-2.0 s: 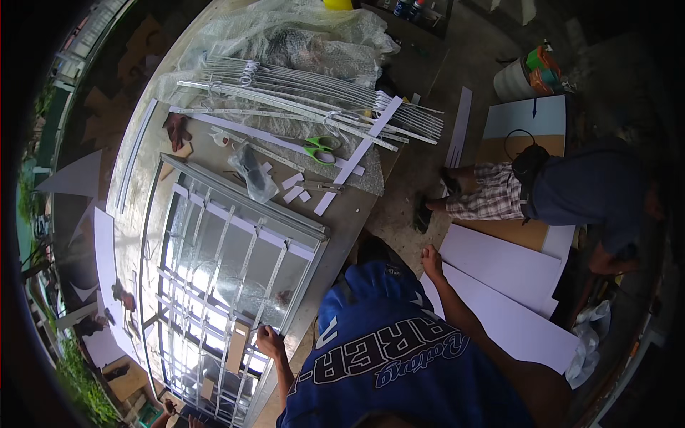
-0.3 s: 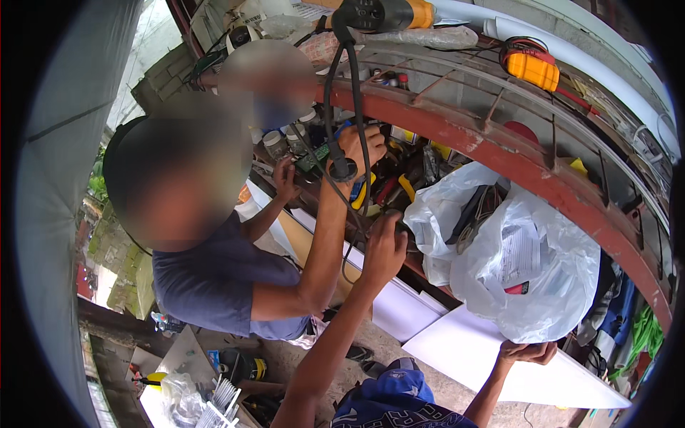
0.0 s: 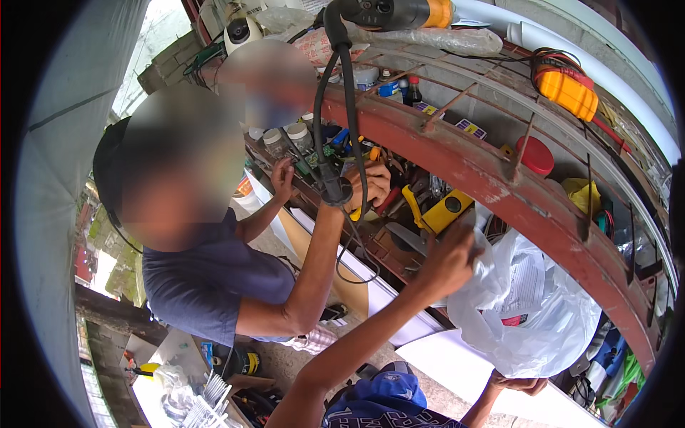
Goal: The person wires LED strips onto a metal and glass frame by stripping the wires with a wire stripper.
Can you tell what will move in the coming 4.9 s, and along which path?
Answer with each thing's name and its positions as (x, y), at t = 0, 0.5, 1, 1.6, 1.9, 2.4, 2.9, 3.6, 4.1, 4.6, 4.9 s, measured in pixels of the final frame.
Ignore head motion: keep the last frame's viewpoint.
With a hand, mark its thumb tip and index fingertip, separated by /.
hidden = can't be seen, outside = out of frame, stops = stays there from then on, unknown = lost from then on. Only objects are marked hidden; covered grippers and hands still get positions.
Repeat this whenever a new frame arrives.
yellow angled hand tool: (412, 204) (412, 204) (397, 169) (384, 144) (384, 153) (390, 161) (395, 174) stops
left hand: (477, 251)/(468, 225) (459, 247)/(458, 239) (391, 171)/(382, 166) (375, 143)/(378, 144) (380, 163)/(377, 153) (401, 180)/(404, 187) (372, 132)/(361, 129) (342, 111)/(332, 121) (409, 143)/(399, 139) (418, 112)/(414, 113) (404, 111)/(405, 116)

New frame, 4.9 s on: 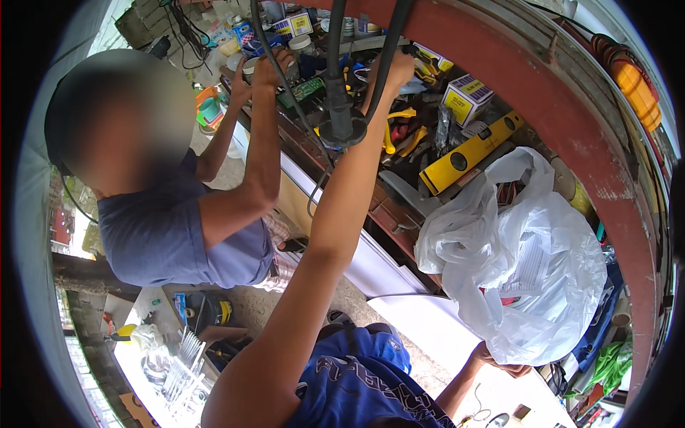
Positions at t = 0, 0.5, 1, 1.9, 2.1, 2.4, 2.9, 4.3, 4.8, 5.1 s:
left hand: (404, 58)/(403, 65) (368, 82)/(373, 97) (461, 196)/(455, 178) (328, 376)/(329, 378) (332, 398)/(330, 400) (308, 380)/(307, 380) (312, 305)/(311, 304) (392, 180)/(392, 175) (397, 167)/(395, 162) (388, 186)/(388, 183)
right hand: (503, 351)/(529, 354) (511, 349)/(535, 351) (526, 346)/(545, 347) (498, 290)/(522, 264) (481, 293)/(520, 278) (557, 312)/(585, 305) (552, 341)/(575, 324) (541, 365)/(558, 356) (535, 352)/(550, 348) (549, 349)/(567, 332)

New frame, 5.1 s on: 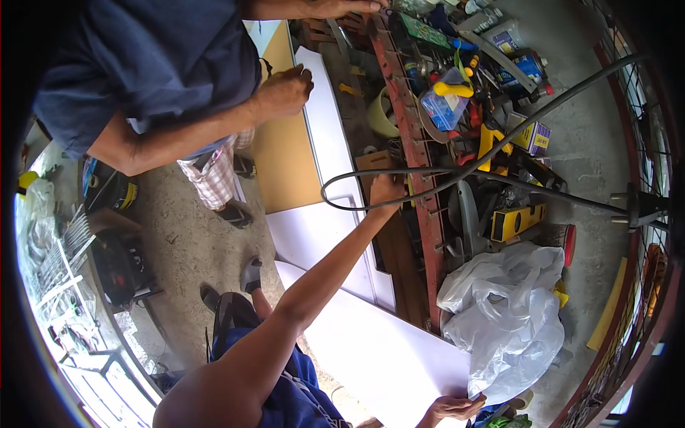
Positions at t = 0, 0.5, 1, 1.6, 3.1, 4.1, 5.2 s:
yellow-handled wire stripper: hidden (299, 313) (115, 390) hidden (108, 353) (173, 332) hidden
left hand: (401, 176)/(401, 172) (291, 318)/(293, 317) (117, 409)/(110, 392) unknown
right hand: (471, 403)/(486, 394) (397, 380)/(406, 369) (135, 408)/(128, 392) unknown

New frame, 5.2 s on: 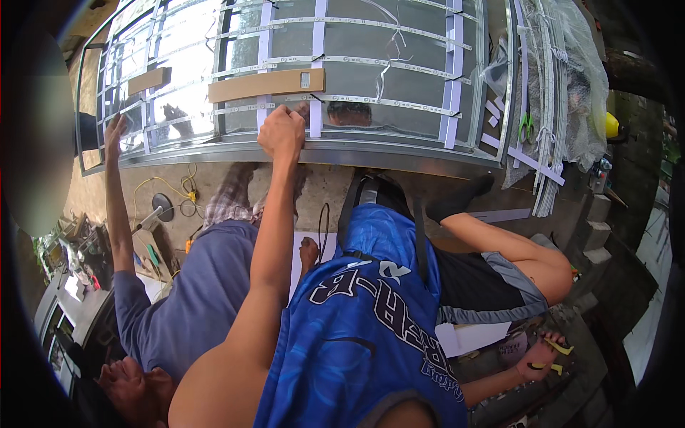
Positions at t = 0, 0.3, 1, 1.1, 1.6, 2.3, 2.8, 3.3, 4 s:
yellow-handled wire stripper: (558, 355) (549, 320) (426, 116) (397, 120) (433, 102) (446, 22) (451, 50) (447, 77) (426, 75)
white LED strip wire: (381, 83) (381, 83) (381, 83) (381, 83) (381, 83) (381, 83) (381, 83) (382, 77) (383, 69)
left hand: (291, 115)/(288, 117) (291, 110)/(288, 112) (296, 107)/(296, 112) (294, 108)/(294, 112) (291, 119)/(288, 121) (282, 129)/(277, 133) (351, 53)/(349, 53) (407, 69)/(407, 61) (396, 59)/(396, 56)
right hand: (553, 359)/(559, 333) (572, 254)/(569, 238) (435, 165)/(410, 153) (414, 173)/(387, 161) (425, 125)/(427, 117) (447, 38)/(452, 22) (449, 62)/(453, 49) (443, 90)/(447, 78) (426, 95)/(434, 79)

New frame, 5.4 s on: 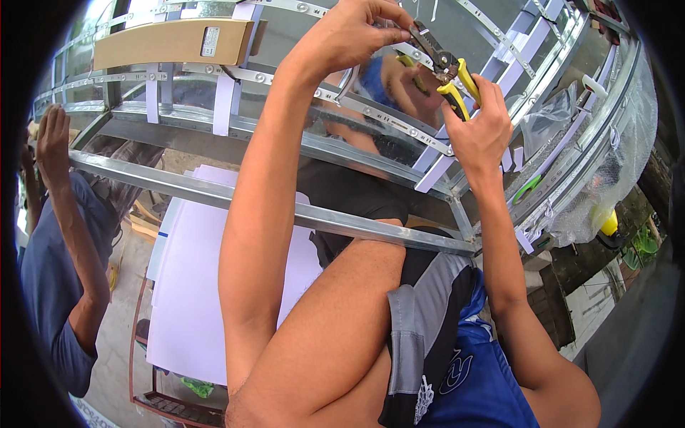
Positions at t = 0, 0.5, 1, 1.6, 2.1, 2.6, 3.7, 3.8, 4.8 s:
yellow-handled wire stripper: (447, 68) (448, 66) (506, 72) (573, 96) (578, 115) (575, 111) (571, 107) stops
white LED strip wire: (375, 45) (373, 43) (362, 54) (372, 45) (391, 41) (394, 32) (363, 51) (362, 51) (358, 55)
left hand: (405, 38)/(405, 35) (407, 37)/(404, 35) (330, 25)/(345, 25) outside (403, 49)/(401, 31) (410, 40)/(399, 33) (404, 42)/(404, 34) (405, 42)/(404, 34) (509, 138)/(532, 138)
right hand: (446, 103)/(469, 77) (448, 100)/(469, 76) (487, 94)/(512, 75) (551, 124)/(578, 100) (553, 128)/(583, 107) (550, 125)/(581, 104) (553, 125)/(580, 98) stops

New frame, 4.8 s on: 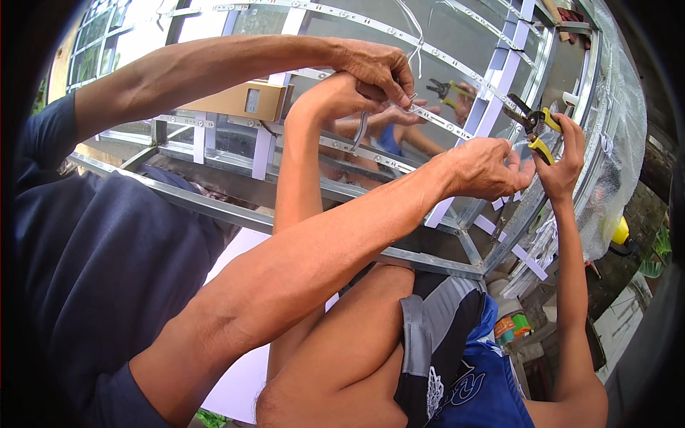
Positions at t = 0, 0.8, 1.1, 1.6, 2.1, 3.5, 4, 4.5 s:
yellow-handled wire stripper: (534, 123) (559, 114) (406, 118) stops
left hand: (497, 167)/(517, 163) (550, 169)/(543, 164) (493, 114)/(487, 111) (384, 116)/(405, 102) (369, 133)/(374, 121) (375, 138)/(363, 129) (394, 161)/(374, 145) (391, 152)/(373, 142)
right hand: (538, 147)/(555, 115) (538, 141)/(565, 113) (535, 141)/(562, 108) (542, 135)/(552, 112) stops

